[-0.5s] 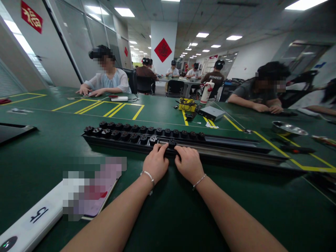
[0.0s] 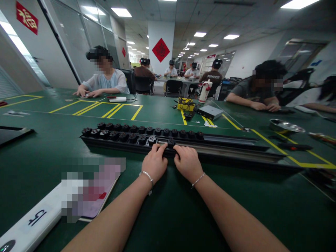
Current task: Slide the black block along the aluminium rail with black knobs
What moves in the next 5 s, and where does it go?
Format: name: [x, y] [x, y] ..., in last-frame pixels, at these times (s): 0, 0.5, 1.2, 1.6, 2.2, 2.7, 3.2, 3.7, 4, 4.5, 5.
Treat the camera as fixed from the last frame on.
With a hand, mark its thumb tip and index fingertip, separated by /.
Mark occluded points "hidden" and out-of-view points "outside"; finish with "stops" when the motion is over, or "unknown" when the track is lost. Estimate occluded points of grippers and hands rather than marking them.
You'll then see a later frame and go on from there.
right hand: [177, 155]/[173, 150] [178, 155]/[174, 150] [178, 155]/[174, 151] [178, 154]/[175, 151] [178, 155]/[175, 152] [178, 155]/[175, 151] [177, 156]/[176, 152] [177, 155]/[176, 151] [178, 150]/[179, 142] [172, 143]/[175, 139] [173, 143]/[175, 140]

